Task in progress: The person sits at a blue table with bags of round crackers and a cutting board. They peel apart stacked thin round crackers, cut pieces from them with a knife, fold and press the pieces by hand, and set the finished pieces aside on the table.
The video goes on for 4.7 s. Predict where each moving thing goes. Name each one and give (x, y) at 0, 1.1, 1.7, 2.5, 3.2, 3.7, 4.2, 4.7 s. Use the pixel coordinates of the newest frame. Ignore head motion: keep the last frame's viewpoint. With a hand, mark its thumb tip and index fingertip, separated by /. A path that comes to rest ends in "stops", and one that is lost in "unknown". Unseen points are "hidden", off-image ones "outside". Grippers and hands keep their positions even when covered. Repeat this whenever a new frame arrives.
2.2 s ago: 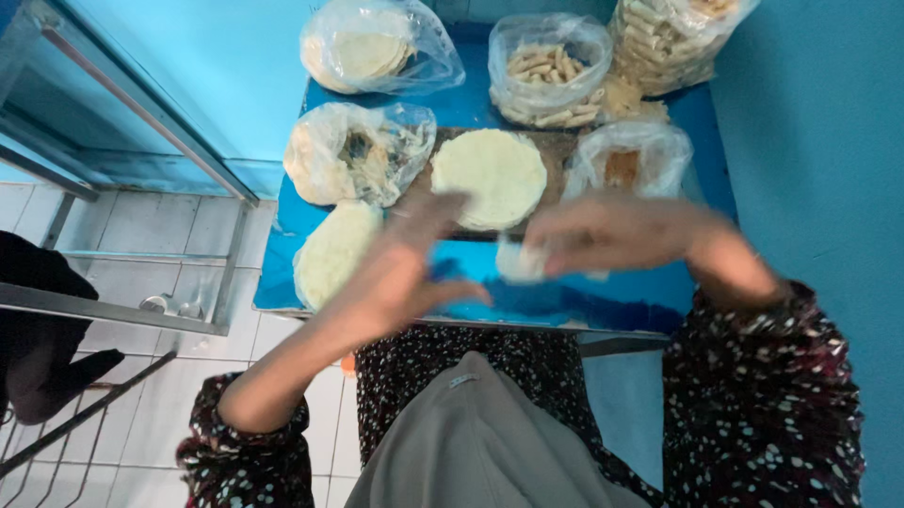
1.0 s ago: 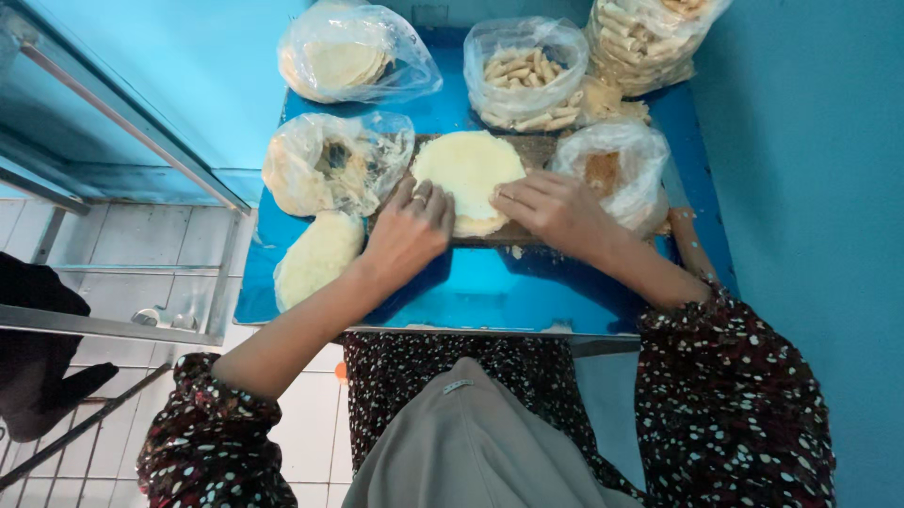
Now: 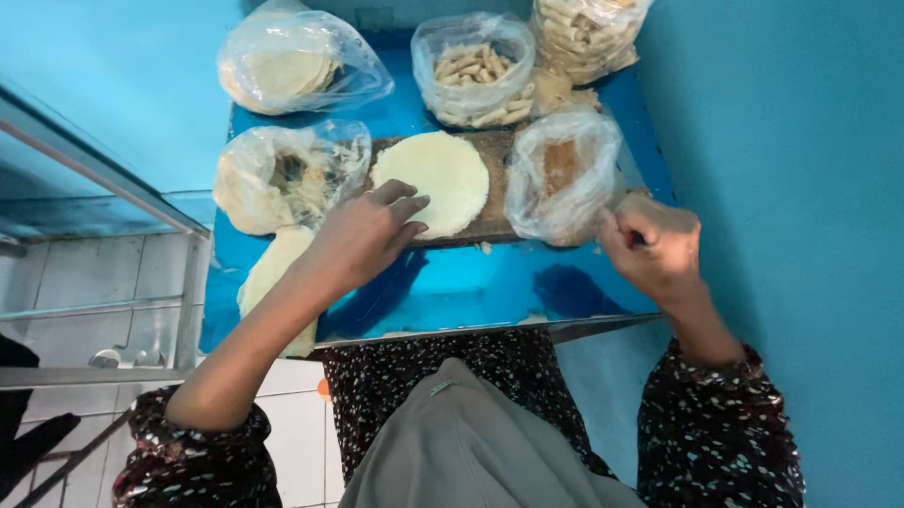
knife with wooden handle: (630, 176) (630, 176) (647, 179) (559, 184) (554, 194) (494, 190) (533, 178) (541, 185)
plastic bag of brown filling: (564, 176) (588, 164) (578, 174) (566, 171) stops
left hand: (420, 227)/(424, 202) (592, 121)/(580, 146) (606, 185)/(553, 175) (387, 207)/(398, 190) (382, 220)/(384, 206) (401, 251)/(406, 227) (407, 247)/(414, 221) (429, 210)/(418, 195)
right hand: (599, 212)/(630, 238) (569, 228)/(570, 205) (654, 207)/(675, 190) (590, 253)/(596, 209) (568, 254)/(581, 215) (533, 249)/(534, 213) (560, 234)/(564, 201) (575, 247)/(579, 216)

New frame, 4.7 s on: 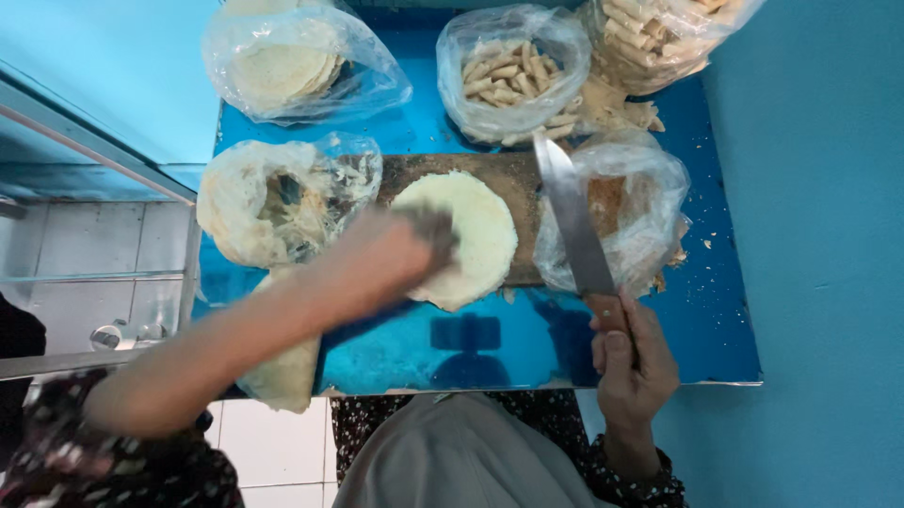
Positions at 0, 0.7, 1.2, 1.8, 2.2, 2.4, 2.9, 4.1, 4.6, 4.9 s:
knife with wooden handle: (583, 243) (597, 252) (592, 252) (751, 247) (732, 245) (736, 250) (698, 256) (691, 270) stops
stack of thin round wrappers: (459, 240) (451, 255) (449, 245) (451, 254) (451, 248) (453, 251) (440, 266) (314, 206) (358, 250) (382, 268)
single thin round wrapper with small holes: hidden hidden hidden hidden hidden hidden (489, 240) (420, 275) (436, 362) (436, 362)
left hand: (448, 269)/(436, 248) (463, 214)/(483, 197) (465, 214)/(489, 187) (447, 215)/(471, 211) (469, 214)/(494, 196) (472, 219)/(492, 199) (401, 241)/(435, 229) (319, 143)/(319, 118) (387, 217)/(389, 205) (389, 229)/(394, 220)
right hand: (619, 328)/(628, 291) (636, 341)/(642, 300) (631, 345)/(639, 304) (727, 335)/(761, 304) (729, 316)/(753, 286) (718, 314)/(745, 284) (673, 318)/(703, 273) (444, 281)/(449, 271) (432, 231)/(435, 204) (438, 207)/(435, 177)

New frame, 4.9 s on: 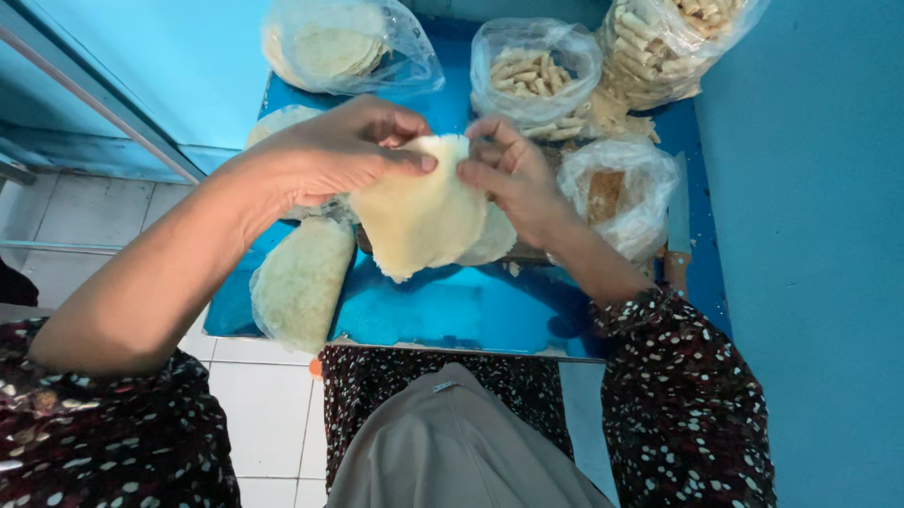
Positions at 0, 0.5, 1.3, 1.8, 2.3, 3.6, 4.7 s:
stack of thin round wrappers: (420, 202) (360, 137) (470, 202) (460, 229) (465, 197) stops
single thin round wrapper with small holes: (489, 237) (458, 218) (592, 300) (510, 192) (352, 246) (350, 309) (411, 350)
left hand: (431, 166)/(433, 165) (358, 81)/(359, 76) (436, 171)/(426, 150) (432, 125)/(481, 151) (333, 260)/(346, 234) (327, 321)/(336, 290) (399, 358)/(415, 333)
right hand: (468, 164)/(468, 140) (453, 189)/(470, 172) (606, 293)/(603, 284) (513, 171)/(510, 148) (536, 218)/(512, 202) (513, 234)/(511, 222) (502, 202)/(495, 188)

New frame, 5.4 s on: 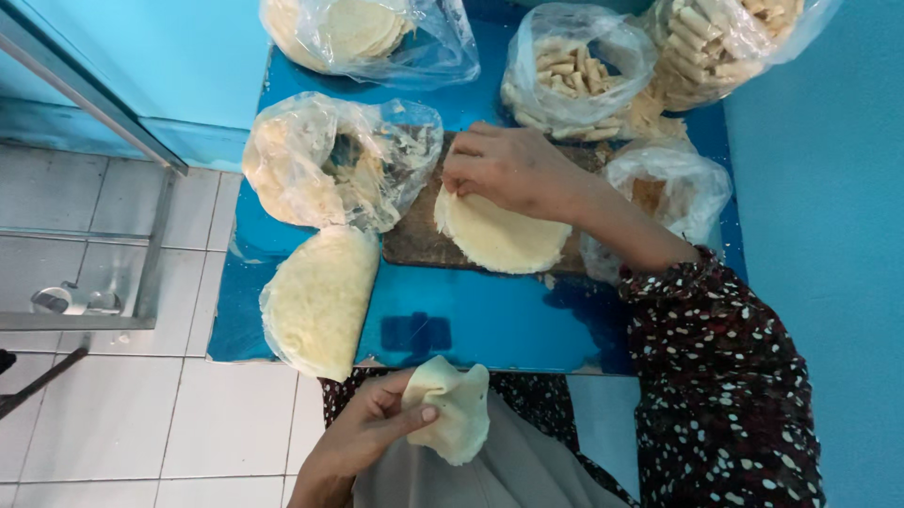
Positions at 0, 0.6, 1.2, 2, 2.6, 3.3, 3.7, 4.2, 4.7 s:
stack of thin round wrappers: (501, 226) (526, 219) (776, 335) (776, 335) (695, 269) (655, 268) (640, 253) (680, 263) (745, 281)
single thin round wrapper with small holes: (449, 408) (463, 412) (521, 311) (536, 220) (532, 215) hidden hidden hidden hidden
left hand: (432, 410)/(450, 380) (448, 419)/(464, 387) (511, 293)/(506, 293) (491, 204)/(519, 157) (492, 216)/(505, 151) (478, 239)/(474, 236) (543, 296)/(524, 276) (549, 287)/(551, 261) (571, 273)/(567, 268)
right hand: (459, 196)/(460, 186) (529, 179)/(529, 150) (604, 292)/(535, 233) (569, 198)/(567, 165) (574, 196)/(575, 163) (575, 255)/(571, 249) (623, 212)/(625, 200) (670, 239)/(677, 215) (700, 334)/(705, 326)

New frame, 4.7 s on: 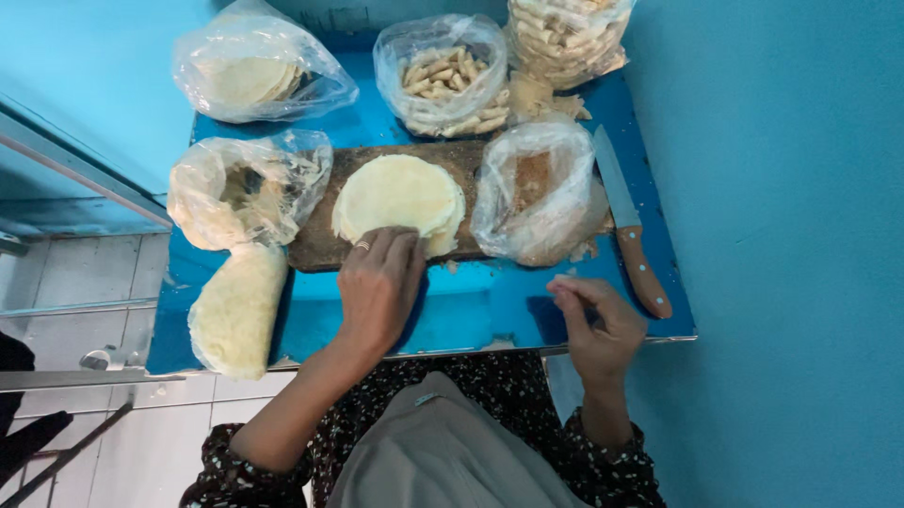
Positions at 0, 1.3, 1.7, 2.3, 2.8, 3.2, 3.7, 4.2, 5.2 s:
knife with wooden handle: (627, 223) (627, 223) (627, 223) (627, 223) (627, 223) (627, 223) (652, 227) (483, 237) (427, 236)
stack of thin round wrappers: (400, 202) (394, 209) (383, 216) (389, 214) (389, 212) (398, 213) stops
left hand: (420, 246)/(415, 243) (422, 264)/(425, 241) (438, 285)/(430, 247) (397, 279)/(372, 228) (403, 285)/(377, 229) (250, 286)/(248, 238) (367, 234)/(389, 152) (341, 198)/(348, 54) (357, 226)/(434, 135)
right hand: (561, 285)/(563, 276) (541, 299)/(545, 291) (506, 301)/(509, 277) (429, 196)/(433, 170) (440, 184)/(435, 161) (601, 245)/(629, 218) (629, 260)/(645, 227) (477, 295)/(485, 249) (427, 283)/(426, 232)

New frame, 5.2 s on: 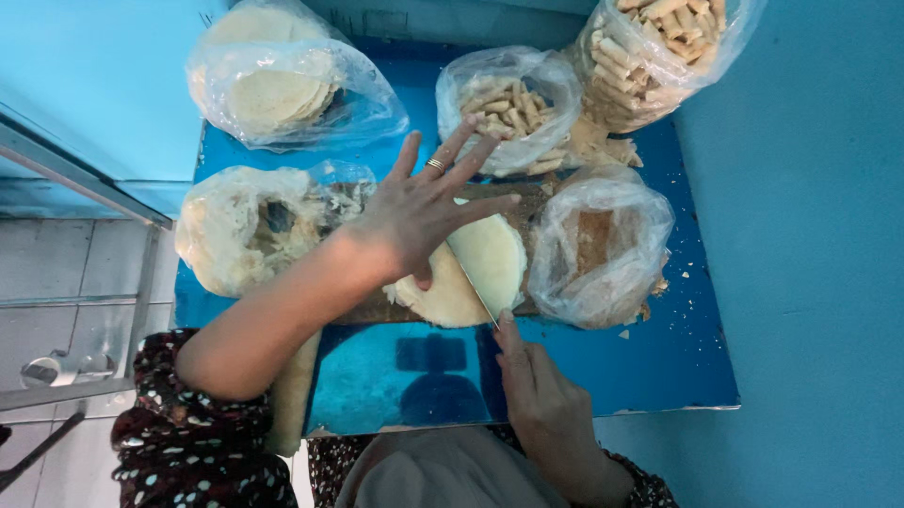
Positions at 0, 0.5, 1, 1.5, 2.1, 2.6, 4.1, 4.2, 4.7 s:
knife with wooden handle: (476, 289) (476, 294) (476, 286) (472, 286) (460, 266) (478, 289) (471, 266) (473, 274) (482, 284)
stack of thin round wrappers: (463, 268) (470, 266) (465, 266) (458, 268) (460, 264) (461, 264) (458, 243) stops
left hand: (418, 290)/(517, 199) (420, 289)/(527, 209) (422, 289)/(493, 224) (413, 292)/(488, 226) (408, 290)/(483, 226) (408, 289)/(486, 227) (412, 275)/(481, 213) stops
right hand: (499, 364)/(507, 311) (507, 357)/(515, 305) (507, 359)/(518, 305) (498, 358)/(504, 311) (477, 330)/(481, 288) (505, 376)/(507, 328) (498, 334)/(497, 289) (510, 350)/(503, 306) (523, 371)/(525, 329)

